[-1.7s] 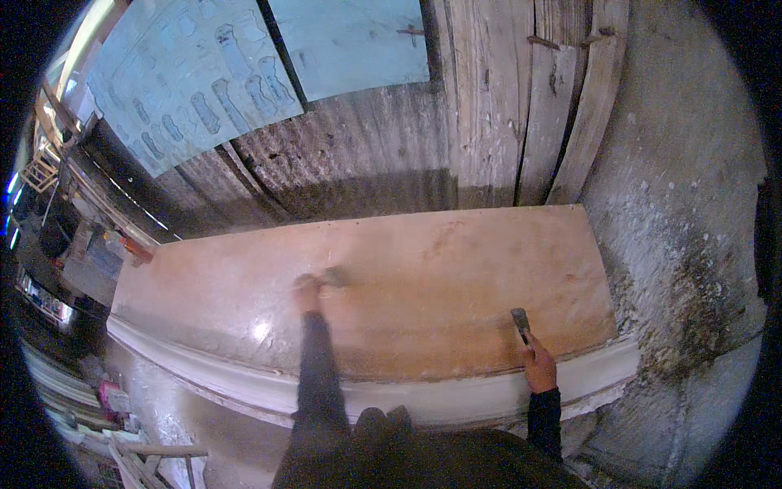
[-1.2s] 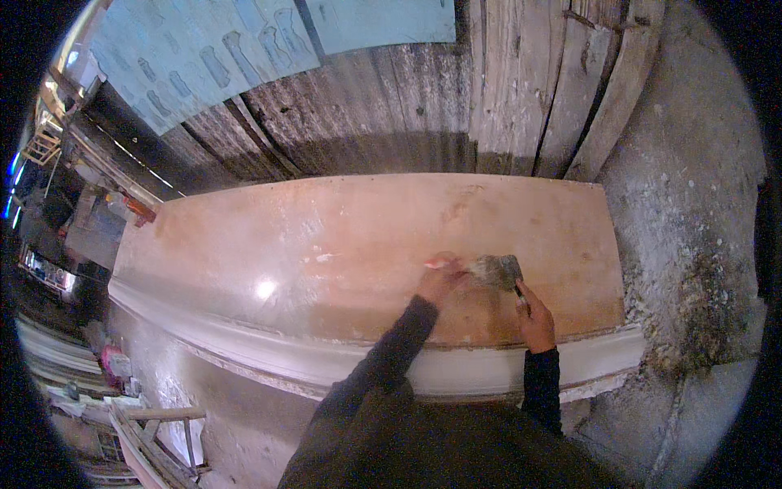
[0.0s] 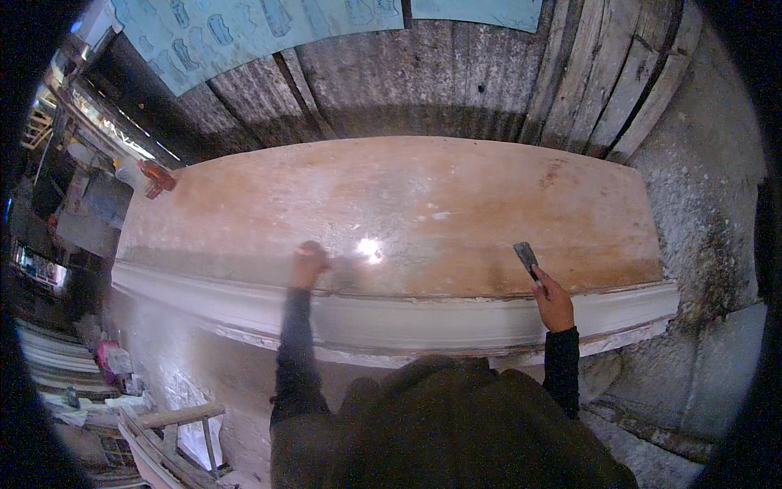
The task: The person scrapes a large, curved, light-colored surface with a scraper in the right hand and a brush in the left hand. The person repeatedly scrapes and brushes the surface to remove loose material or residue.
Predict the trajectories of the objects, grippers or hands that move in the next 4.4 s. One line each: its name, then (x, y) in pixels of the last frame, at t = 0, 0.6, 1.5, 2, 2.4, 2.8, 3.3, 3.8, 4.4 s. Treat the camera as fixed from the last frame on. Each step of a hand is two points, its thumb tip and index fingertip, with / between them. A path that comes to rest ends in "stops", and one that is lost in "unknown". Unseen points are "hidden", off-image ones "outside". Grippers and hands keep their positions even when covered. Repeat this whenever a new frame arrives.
metal putty scraper: (529, 262) (476, 283) (414, 286) (399, 279) (310, 280) (464, 265) (458, 258) (357, 243) (323, 268)
wide paintbrush with red-tipped handle: (336, 260) (326, 274) (302, 301) (276, 288) (277, 274) (279, 288) (283, 305) (291, 304) (281, 308)
left hand: (327, 255)/(323, 255) (315, 281)/(313, 280) (281, 319)/(284, 322) (266, 314)/(264, 316) (267, 302)/(266, 304) (262, 326)/(264, 319) (261, 356)/(260, 341) (267, 353)/(264, 347) (267, 339)/(265, 342)
right hand: (535, 289)/(535, 268) (496, 286)/(486, 284) (429, 288)/(422, 287) (416, 278)/(410, 279) (323, 281)/(322, 278) (482, 266)/(477, 264) (476, 261)/(468, 257) (376, 241)/(381, 237) (341, 274)/(341, 268)

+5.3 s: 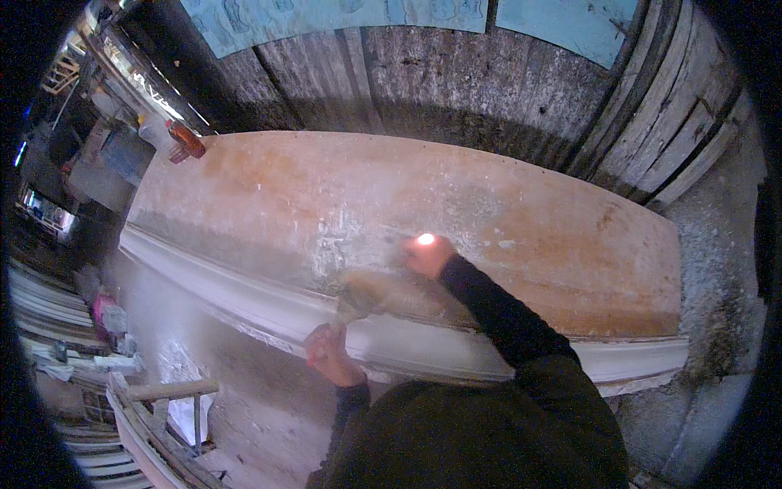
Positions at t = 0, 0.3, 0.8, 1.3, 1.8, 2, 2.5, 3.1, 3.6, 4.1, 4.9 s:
metal putty scraper: (393, 251) (460, 248) (417, 244) (533, 273) (499, 274) (495, 248) (499, 253) (514, 264) (525, 248) (504, 242) (561, 249)
wide paintbrush with red-tipped handle: (351, 304) (358, 302) (363, 299) (381, 297) (365, 304) (371, 307) (381, 310) (382, 320) (403, 321) (399, 336) (518, 280)
left hand: (329, 334)/(323, 332) (337, 329)/(332, 330) (342, 326)/(335, 324) (356, 318)/(351, 317) (340, 327)/(336, 327) (345, 330)/(340, 331) (352, 334)/(347, 332) (354, 342)/(351, 342) (371, 342)/(366, 342) (372, 363)/(363, 359) (493, 287)/(493, 282)
right hand: (413, 259)/(416, 252) (477, 254)/(485, 246) (436, 253)/(438, 244) (543, 281)/(544, 272) (503, 279)/(502, 274) (500, 265)/(500, 260) (502, 267)/(502, 266) (515, 271)/(515, 268) (525, 257)/(526, 257) (507, 256)/(506, 251) (566, 266)/(565, 255)

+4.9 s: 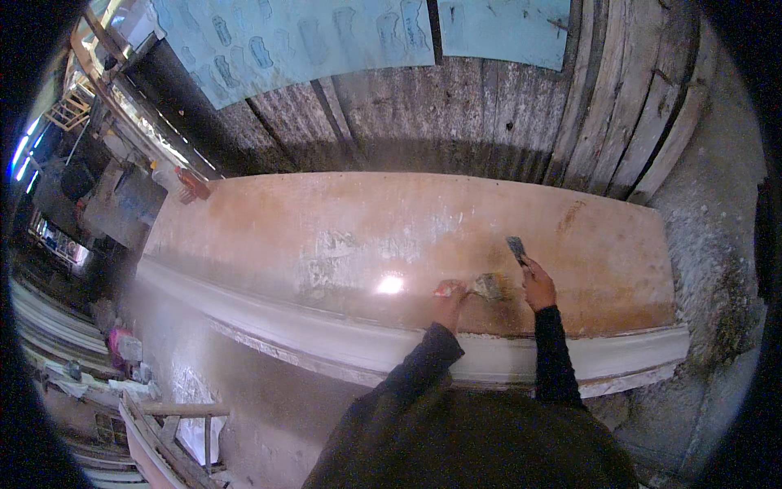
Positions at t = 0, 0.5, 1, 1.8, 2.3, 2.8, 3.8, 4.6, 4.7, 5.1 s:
metal putty scraper: (519, 253) (550, 300) (561, 299) (559, 298) (560, 298) (576, 320) (574, 337) (542, 327) (540, 322) (484, 314)
wide paintbrush with red-tipped handle: (481, 287) (335, 284) (443, 304) (453, 307) (394, 263) (402, 272) (351, 295) (316, 306) (334, 307) (308, 304)
left hand: (457, 294)/(457, 290) (337, 279)/(334, 276) (436, 301)/(435, 297) (446, 296)/(444, 292) (393, 262)/(391, 260) (389, 265)/(385, 263) (354, 303)/(352, 299) (310, 313)/(307, 310) (318, 313)/(315, 310) (296, 307)/(289, 302)
right hand: (525, 269)/(525, 259) (555, 323)/(556, 310) (563, 320)/(564, 309) (561, 319)/(564, 307) (560, 319)/(564, 307) (578, 340)/(591, 318) (577, 361)/(585, 342) (555, 344)/(560, 328) (553, 339)/(558, 325) (499, 319)/(500, 311)

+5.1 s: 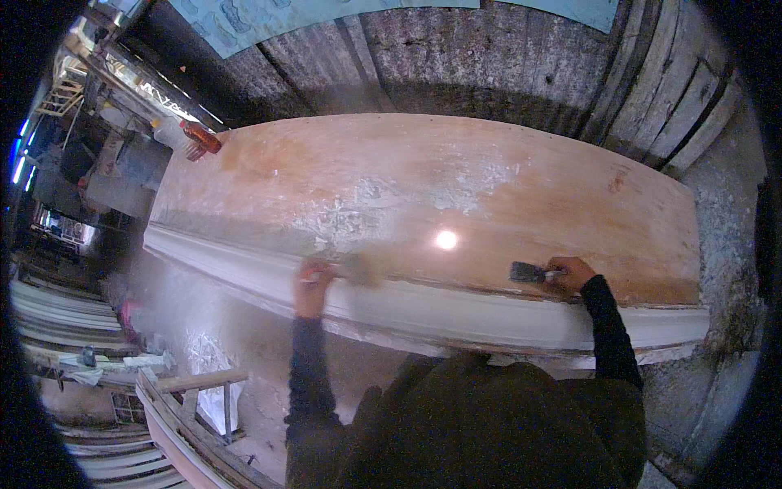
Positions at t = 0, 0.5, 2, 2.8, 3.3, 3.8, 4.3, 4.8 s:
metal putty scraper: (534, 274) (402, 239) (305, 220) (284, 223) (499, 250) (525, 267) (475, 209) (486, 175)
wide paintbrush with red-tipped handle: (348, 269) (304, 242) (233, 252) (213, 257) (361, 239) (346, 207) (412, 236) (465, 219)
left hand: (334, 274)/(326, 268) (270, 263)/(271, 258) (227, 256)/(223, 258) (215, 260)/(215, 261) (337, 240)/(333, 241) (336, 203)/(331, 200) (398, 241)/(394, 240) (448, 221)/(441, 222)
right hand: (550, 280)/(550, 271) (415, 249)/(421, 237) (312, 228)/(323, 219) (291, 230)/(298, 223) (512, 266)/(518, 259) (538, 288)/(547, 279) (482, 214)/(488, 208) (499, 187)/(508, 181)

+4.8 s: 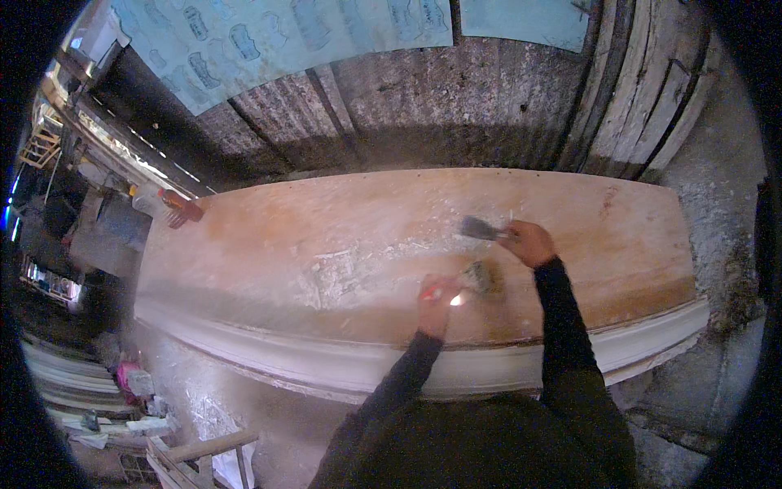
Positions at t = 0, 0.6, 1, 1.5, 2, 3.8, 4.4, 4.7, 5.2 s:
metal putty scraper: (485, 231) (544, 282) (373, 281) (521, 277) (432, 304) (576, 286) (517, 226) (375, 240) (580, 230)
wide paintbrush with red-tipped handle: (470, 280) (306, 284) (334, 310) (396, 295) (272, 303) (408, 244) (323, 307) (406, 297) (514, 212)
left hand: (454, 284)/(447, 286) (298, 281)/(286, 282) (316, 311)/(309, 310) (382, 292)/(380, 296) (262, 314)/(255, 319) (392, 237)/(387, 237) (312, 315)/(305, 317) (386, 302)/(383, 298) (507, 212)/(503, 214)
right hand: (499, 242)/(507, 234) (555, 291)/(561, 285) (388, 283)/(392, 274) (535, 289)/(540, 283) (443, 309)/(449, 299) (586, 300)/(590, 296) (533, 227)/(535, 222) (397, 237)/(396, 229) (592, 244)/(595, 238)

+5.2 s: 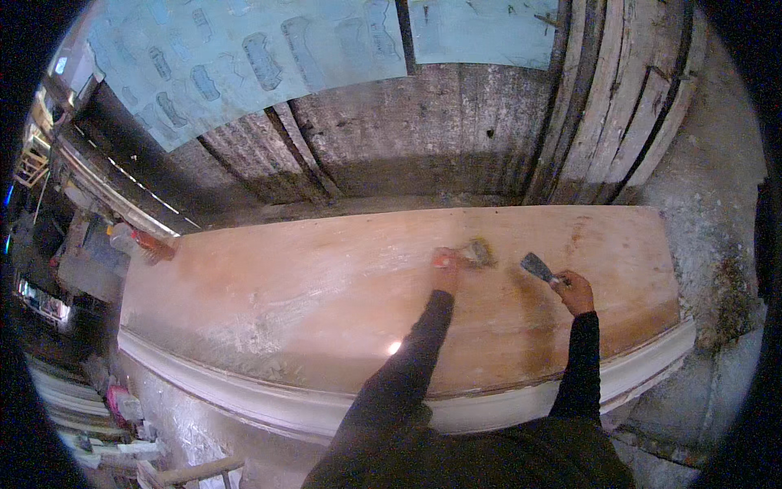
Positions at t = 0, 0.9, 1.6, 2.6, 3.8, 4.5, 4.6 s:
metal putty scraper: (541, 270) (338, 288) (554, 264) (454, 234) (536, 265) (495, 291) (502, 298)
wide paintbrush with red-tipped handle: (468, 254) (293, 328) (425, 241) (271, 311) (442, 215) (382, 233) (414, 236)
left hand: (461, 255)/(457, 257) (277, 333)/(272, 331) (414, 240)/(412, 239) (258, 323)/(251, 326) (432, 213)/(430, 215) (368, 233)/(366, 234) (398, 233)/(394, 234)
right hand: (554, 285)/(558, 278) (350, 286)/(353, 277) (566, 275)/(569, 271) (468, 238)/(475, 232) (549, 275)/(550, 269) (512, 306)/(513, 296) (520, 311)/(522, 300)

